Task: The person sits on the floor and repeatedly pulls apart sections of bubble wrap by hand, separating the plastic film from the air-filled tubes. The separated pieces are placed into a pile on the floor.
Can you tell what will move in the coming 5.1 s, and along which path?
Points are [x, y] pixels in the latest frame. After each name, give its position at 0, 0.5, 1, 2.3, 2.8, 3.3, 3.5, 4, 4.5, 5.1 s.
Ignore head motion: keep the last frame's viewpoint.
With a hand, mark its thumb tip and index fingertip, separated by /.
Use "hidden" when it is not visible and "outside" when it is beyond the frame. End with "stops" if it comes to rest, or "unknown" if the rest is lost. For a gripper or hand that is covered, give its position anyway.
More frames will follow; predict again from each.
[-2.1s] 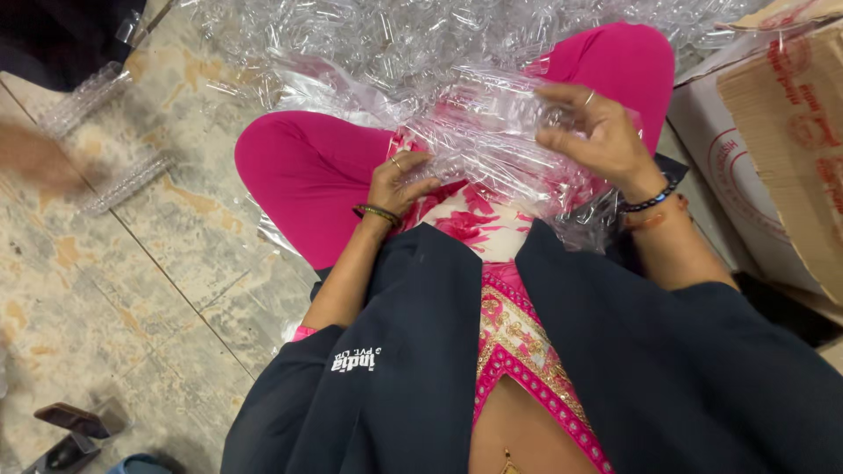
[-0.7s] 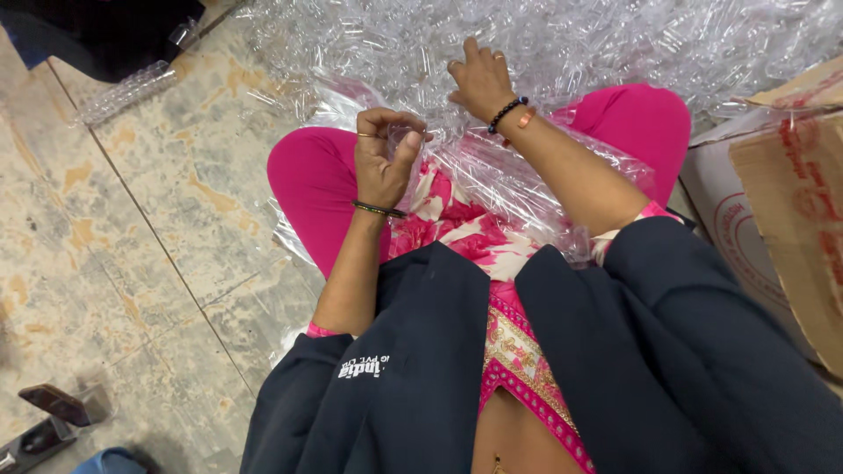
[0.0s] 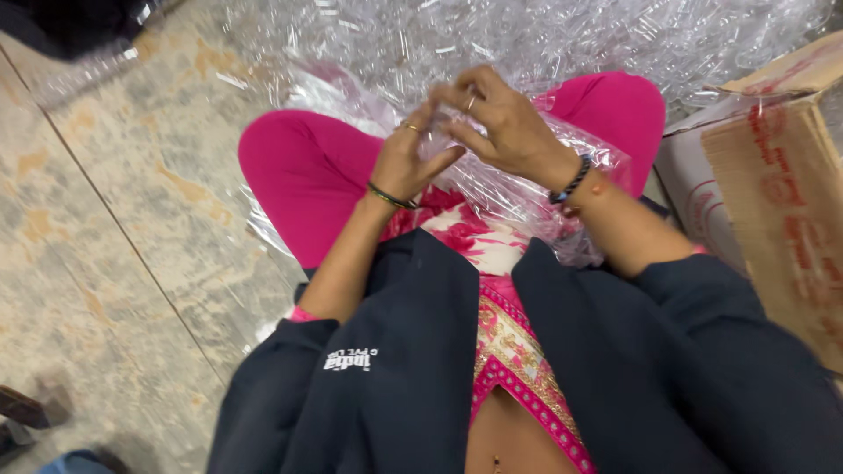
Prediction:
long stack of clear plastic cups: [441, 129] [450, 131] [475, 135] [476, 139] [461, 131] [497, 114] [504, 107] [515, 96] [625, 109] [716, 169]
left hand: [456, 157]/[436, 104] [407, 180]/[393, 148] [433, 187]/[417, 148] [443, 187]/[424, 157] [427, 177]/[406, 150] [418, 138]/[427, 133] [414, 132]/[425, 119] [428, 128]/[426, 93] [599, 167]/[580, 95] [542, 253]/[528, 247]
right hand: [450, 131]/[445, 90] [512, 106]/[514, 96] [551, 105]/[565, 85] [541, 107]/[539, 95] [522, 96]/[523, 84] [523, 101]/[578, 49] [501, 124]/[577, 57] [479, 150]/[573, 70] [567, 169]/[624, 118] [704, 219]/[744, 184]

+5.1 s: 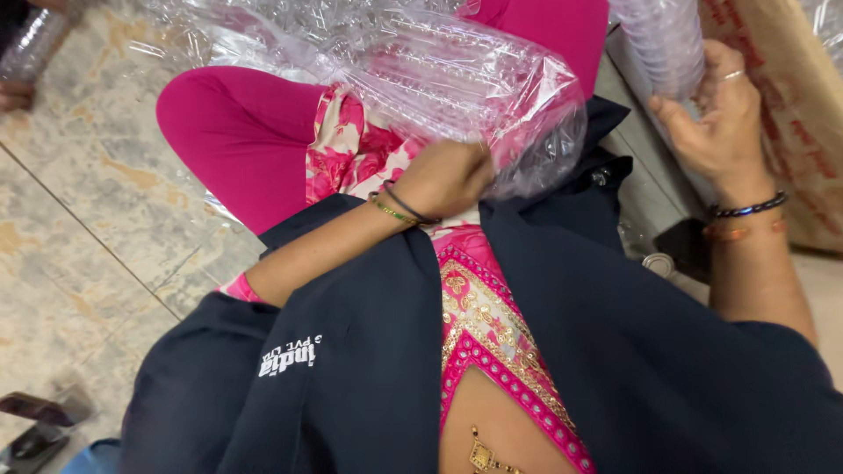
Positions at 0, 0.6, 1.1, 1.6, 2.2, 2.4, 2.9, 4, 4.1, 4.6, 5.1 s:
clear plastic bag of cup stacks: [454, 86] [439, 68] [434, 72] [425, 84] [395, 98] [386, 107] [536, 55] [405, 121] [408, 121] [407, 116] [357, 77]
long stack of clear plastic cups: [661, 37] [595, 109] [582, 111] [549, 102] [404, 101] [401, 111] hidden hidden hidden hidden hidden
left hand: [490, 170]/[477, 168] [483, 102]/[471, 53] [465, 140]/[490, 64] [483, 155]/[503, 101] [516, 198]/[552, 206] [525, 206]/[556, 216] [645, 246]/[698, 268] [480, 260]/[504, 277] [472, 260]/[497, 276] [486, 247]/[507, 263] [293, 26]/[269, 40]
right hand: [655, 100]/[693, 48] [658, 138]/[662, 92] [649, 129]/[644, 86] [605, 131]/[599, 85] [449, 165]/[430, 112] [448, 170]/[424, 119] [522, 107]/[530, 36] [443, 171]/[433, 119] [431, 185]/[412, 136] [456, 174]/[435, 136] [562, 43]/[583, 44]

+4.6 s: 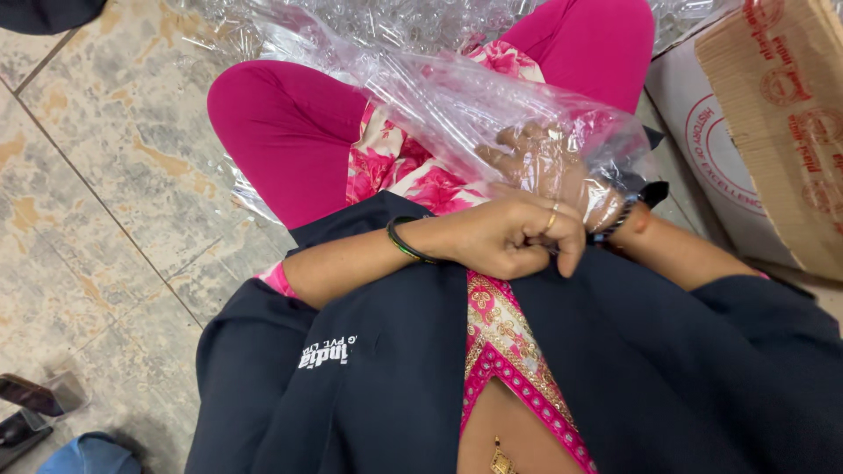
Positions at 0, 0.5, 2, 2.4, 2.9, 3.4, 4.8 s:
clear plastic bag of cup stacks: [474, 116] [483, 54] [455, 87] outside outside [474, 172] [242, 409]
left hand: [535, 254]/[559, 271] [391, 13]/[371, 23] [374, 128]/[412, 45] outside outside [383, 129]/[371, 146] [221, 383]/[247, 372]
right hand: [496, 184]/[479, 145] [634, 59]/[657, 61] [570, 29]/[556, 28] outside unknown

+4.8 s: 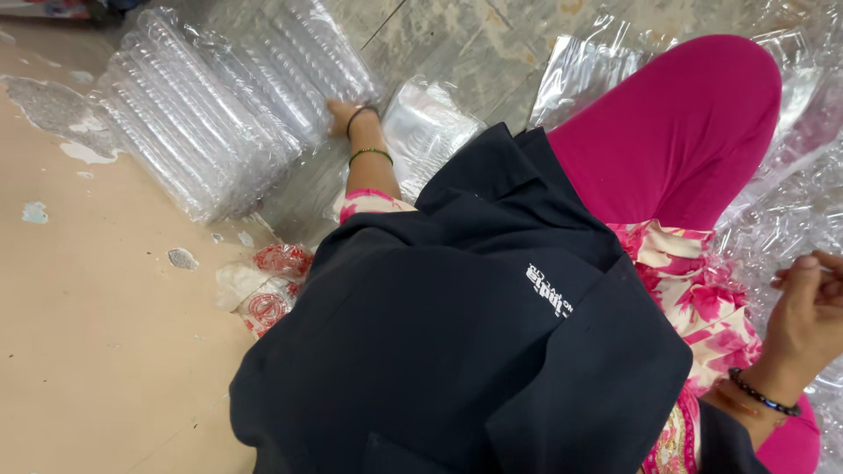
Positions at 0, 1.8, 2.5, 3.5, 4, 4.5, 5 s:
clear plastic bag of cup stacks: [306, 68] [363, 81] stops
short stack of clear plastic cups: hidden hidden hidden hidden hidden [722, 309] [694, 300]
left hand: [335, 48]/[345, 68] [694, 442]/outside [665, 413]/outside [748, 237]/[823, 152] [772, 292]/[806, 243] [687, 293]/[736, 288] [702, 274]/[701, 285]
right hand: [805, 269]/[809, 263] [725, 227]/[763, 228] [707, 165]/[741, 138] [697, 255]/[715, 238] [779, 358]/[792, 359] [795, 362]/[833, 366] [719, 326]/[752, 324]

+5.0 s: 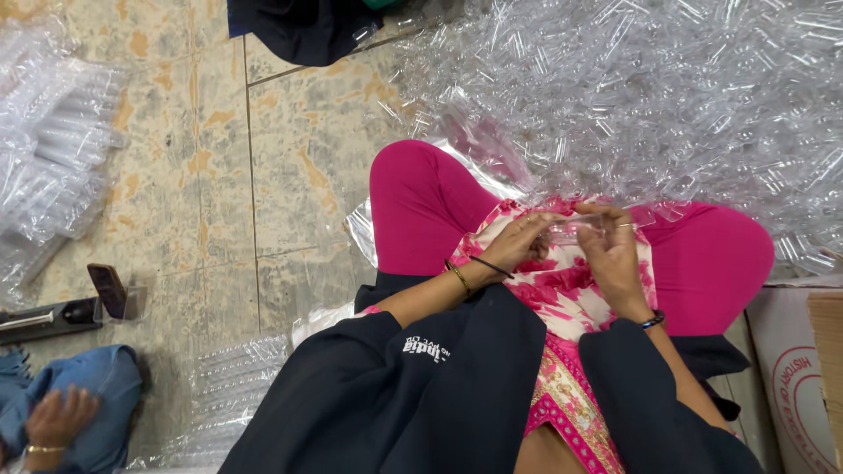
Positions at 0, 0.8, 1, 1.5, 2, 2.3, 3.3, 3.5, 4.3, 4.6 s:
short stack of clear plastic cups: [564, 233] [565, 233] [563, 230] [544, 221] [515, 217] [545, 216] [548, 222] [541, 226] [532, 235] [534, 229]
left hand: [547, 218]/[564, 221] [560, 208]/[569, 212] [551, 201]/[567, 213] [551, 226]/[556, 198] [522, 188]/[526, 190] [565, 186]/[574, 187] [560, 199]/[566, 192] [550, 201]/[556, 196] [547, 238]/[558, 204] [550, 221]/[538, 208]
right hand: [584, 230]/[595, 208] [557, 237]/[577, 217] [556, 240]/[572, 218] [561, 219]/[576, 190] [580, 177]/[595, 150] [596, 190]/[619, 162] [606, 205]/[580, 205] [599, 210]/[578, 204] [531, 234]/[534, 220] [533, 152]/[552, 140]

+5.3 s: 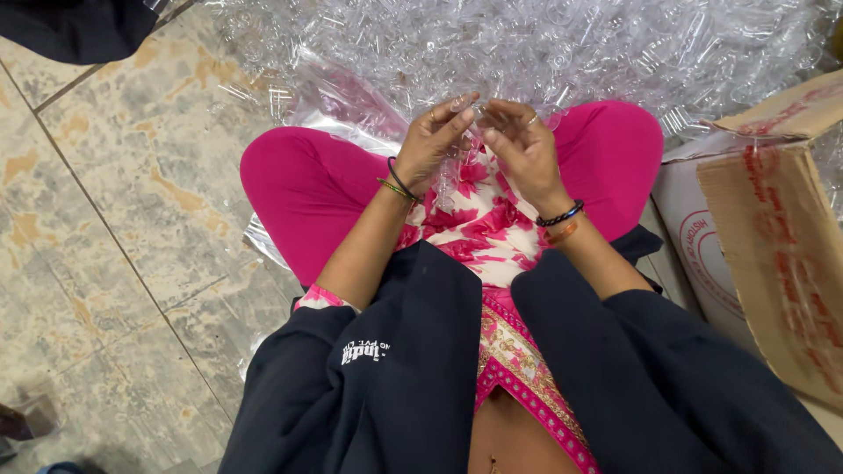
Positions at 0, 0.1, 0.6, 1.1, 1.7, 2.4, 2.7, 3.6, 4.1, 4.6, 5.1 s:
short stack of clear plastic cups: [454, 158] [456, 164] [469, 208] [460, 220] [460, 220] [459, 208] [466, 215] [466, 216] [466, 216] hidden hidden
left hand: [467, 115]/[474, 97] [468, 117]/[475, 99] [486, 220]/[482, 155] [462, 169]/[460, 156] [449, 149]/[460, 125] [472, 223]/[471, 191] [470, 235]/[478, 199] [401, 35]/[401, 29] [411, 25]/[439, 12] [381, 32]/[393, 25] [398, 39]/[397, 40]
right hand: [487, 134]/[492, 102] [486, 144]/[492, 114] [479, 197]/[477, 172] [479, 129]/[478, 123] [470, 162]/[468, 132] [516, 193]/[516, 169] [478, 200]/[479, 166] [528, 111]/[549, 73] [497, 137]/[498, 95] [439, 96]/[440, 85] [445, 108]/[443, 75]

